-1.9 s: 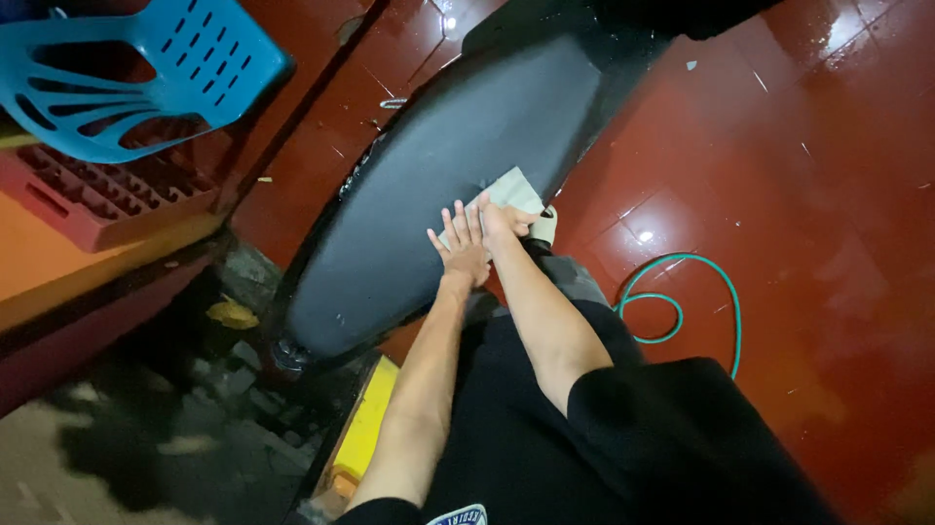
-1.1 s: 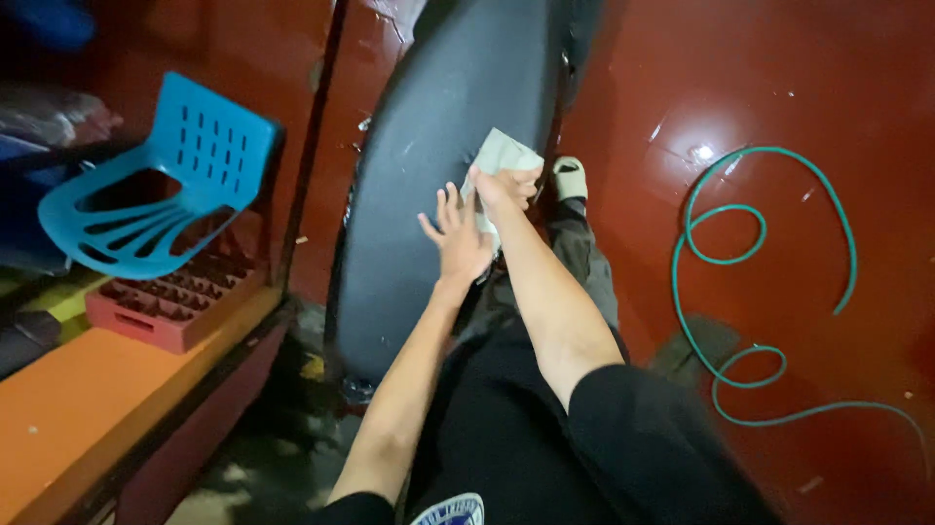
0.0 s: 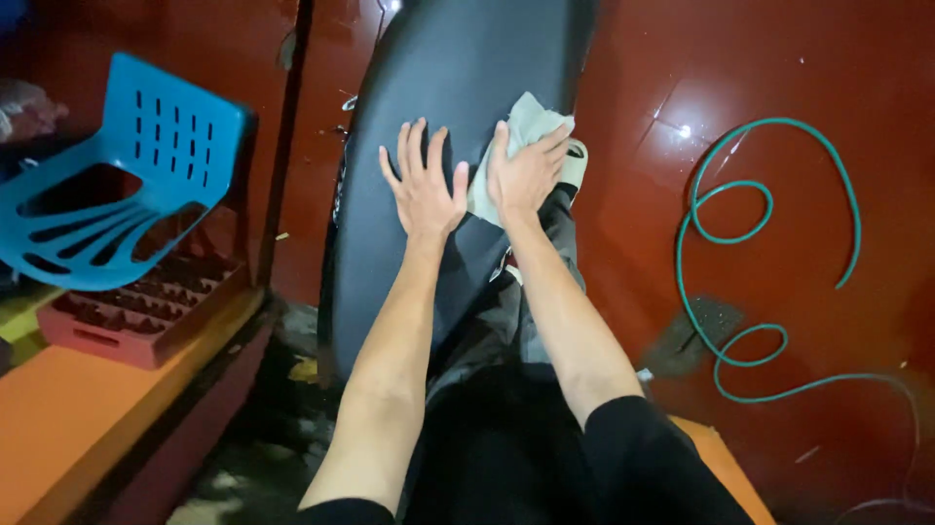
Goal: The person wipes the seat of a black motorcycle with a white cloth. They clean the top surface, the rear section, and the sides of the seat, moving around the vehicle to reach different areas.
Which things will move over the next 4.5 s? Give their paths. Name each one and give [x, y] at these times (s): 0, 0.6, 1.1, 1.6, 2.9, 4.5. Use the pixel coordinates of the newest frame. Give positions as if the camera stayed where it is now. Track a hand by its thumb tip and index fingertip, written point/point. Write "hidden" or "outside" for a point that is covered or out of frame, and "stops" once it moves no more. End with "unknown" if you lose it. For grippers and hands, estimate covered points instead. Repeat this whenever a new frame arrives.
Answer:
white wiping cloth: [522, 149] [525, 121] [535, 107] [537, 95] [545, 33] hidden
left hand: [465, 162]/[446, 130] [463, 161]/[439, 124] [496, 77]/[490, 23] [499, 77]/[491, 23] [505, 74]/[497, 20] [508, 65]/[499, 12]
right hand: [500, 123]/[566, 125] [520, 102]/[573, 82] [532, 87]/[579, 60] [537, 73]/[580, 60] outside unknown

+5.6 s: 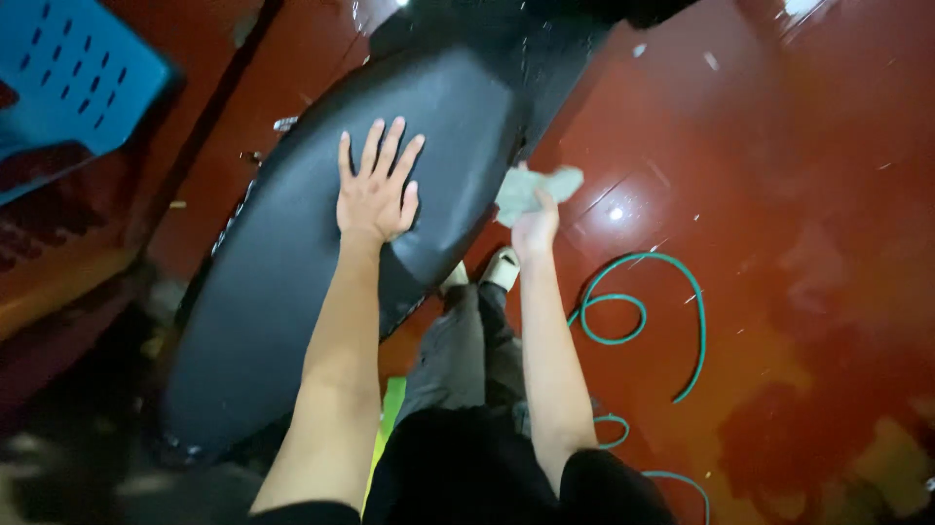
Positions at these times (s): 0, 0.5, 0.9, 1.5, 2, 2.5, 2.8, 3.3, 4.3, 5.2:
white wiping cloth: [532, 191] [534, 169] [654, 21] [468, 53] [491, 69] [557, 116] outside [454, 56] [467, 70] [449, 70]
left hand: [413, 181]/[423, 134] [407, 178]/[416, 130] [408, 179]/[416, 130] [409, 181]/[414, 131] [407, 175]/[416, 128] [404, 173]/[412, 125] [404, 177]/[412, 130] [403, 173]/[406, 124] [405, 170]/[415, 122] [404, 157]/[409, 119]
right hand: [534, 172]/[552, 162] [544, 181]/[555, 161] [587, 104]/[585, 78] [492, 107]/[486, 71] [509, 106]/[503, 60] [596, 105]/[567, 83] [537, 42]/[532, 29] [453, 103]/[441, 72] [471, 129]/[477, 110] [466, 63]/[487, 38]

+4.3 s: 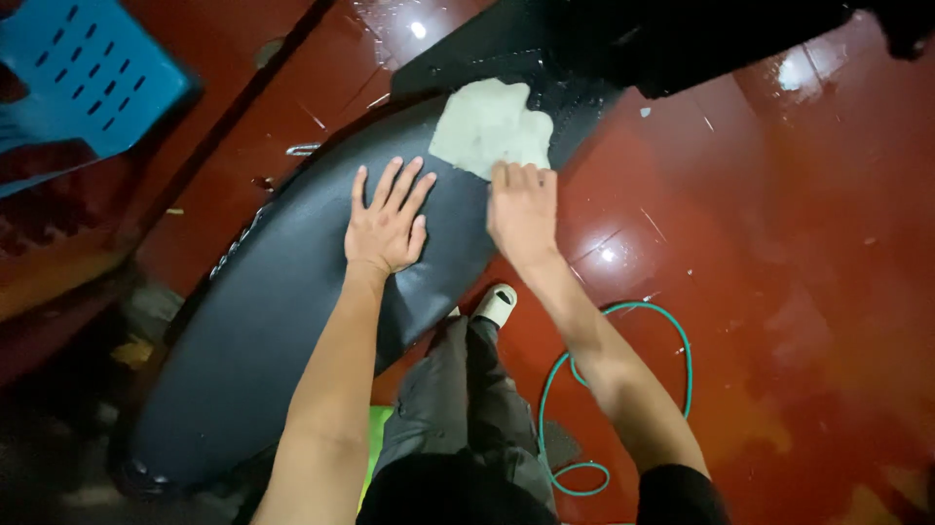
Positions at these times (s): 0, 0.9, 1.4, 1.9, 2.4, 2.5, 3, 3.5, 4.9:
white wiping cloth: [492, 131] [474, 127] [505, 146] [511, 137] [503, 142] [509, 136] [505, 150] stops
left hand: [422, 219]/[437, 175] [423, 207]/[432, 172] [520, 98]/[509, 98] [520, 100]/[510, 105] [524, 89]/[511, 94] [522, 89]/[509, 96] [515, 97]/[504, 101] [519, 103]/[507, 111] [514, 101]/[509, 113]
right hand: [491, 185]/[499, 169] [491, 124]/[513, 102] [493, 136]/[518, 108] [501, 136]/[522, 112] [529, 118]/[535, 107] [539, 120]/[542, 116] [538, 122]/[533, 129] [539, 123]/[526, 141] [538, 135]/[521, 138]

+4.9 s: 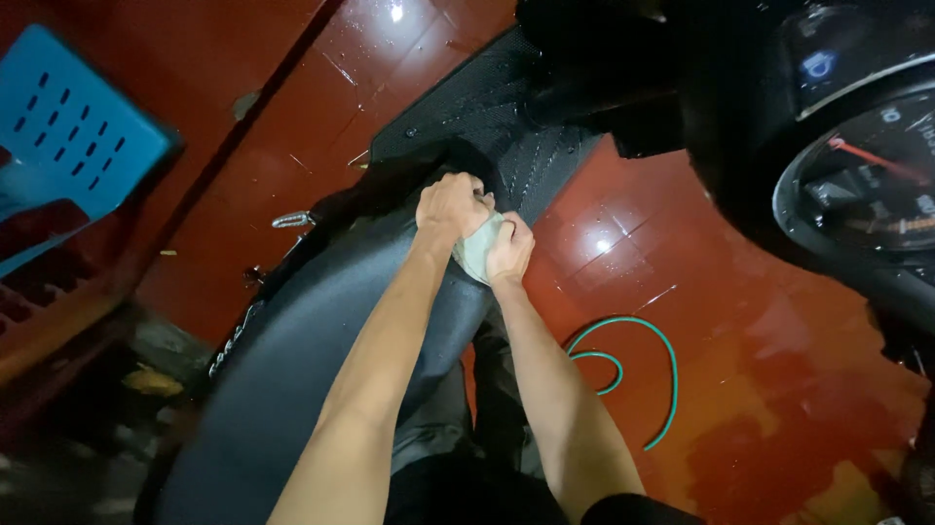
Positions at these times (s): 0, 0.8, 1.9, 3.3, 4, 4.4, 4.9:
white wiping cloth: [478, 245] [467, 221] [455, 228] [441, 222] [525, 258] [540, 213] [334, 375]
left hand: [483, 200]/[480, 206] [363, 293]/[342, 260] [354, 294]/[325, 264] [354, 295]/[324, 277] [270, 431]/[237, 431] stops
right hand: [509, 222]/[494, 223] [517, 213]/[507, 208] [432, 260]/[477, 196] [435, 249]/[448, 210] [563, 253]/[542, 225] [578, 249]/[573, 200] [358, 423]/[334, 391]

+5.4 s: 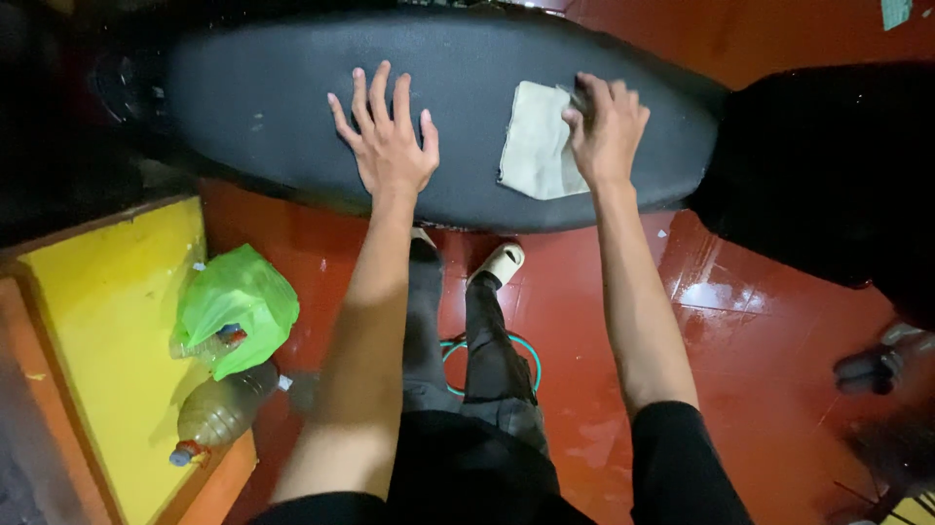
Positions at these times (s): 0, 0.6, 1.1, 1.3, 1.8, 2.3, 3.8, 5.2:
white wiping cloth: [545, 141] [579, 132] [526, 145] [525, 139] [529, 139] [527, 145] [607, 51] [602, 43]
left hand: [422, 117]/[404, 79] [423, 117]/[403, 80] [423, 117]/[408, 78] [479, 126]/[483, 80] [522, 198]/[523, 119] [520, 205]/[521, 125] [611, 43]/[601, 6] [609, 27]/[597, 2]
right hand: [571, 113]/[580, 78] [523, 124]/[556, 80] [521, 120]/[555, 74] [523, 118]/[553, 71] [531, 114]/[556, 67] [530, 124]/[555, 79] [614, 41]/[618, 24] [624, 22]/[625, 35]

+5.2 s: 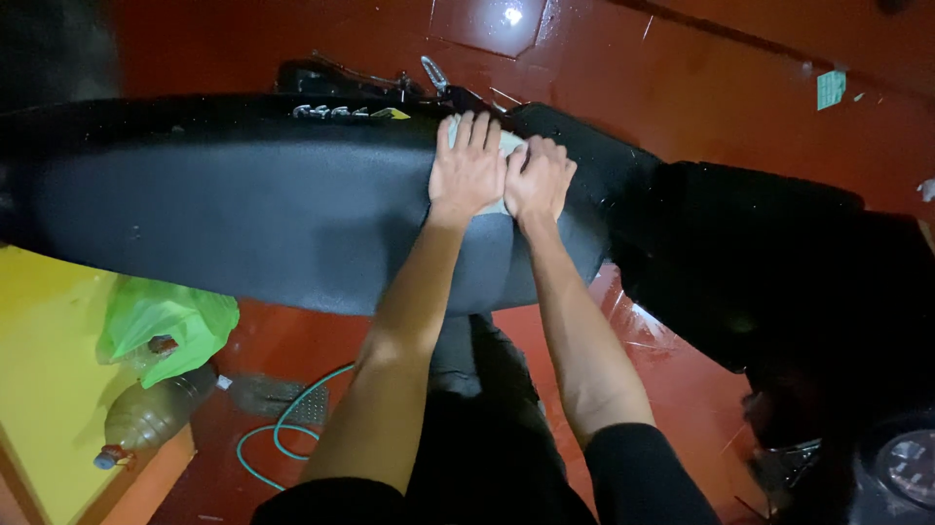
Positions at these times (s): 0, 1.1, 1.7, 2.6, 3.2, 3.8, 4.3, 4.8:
white wiping cloth: [497, 160] [516, 193] [487, 297] [485, 331] [469, 296] [466, 284] [480, 282] [476, 285]
right hand: [517, 146]/[522, 152] [521, 199]/[539, 170] [493, 322]/[507, 299] [526, 362]/[519, 346] [475, 312]/[482, 291] [493, 259]/[485, 252] [517, 258]/[501, 259] [511, 255]/[498, 266]

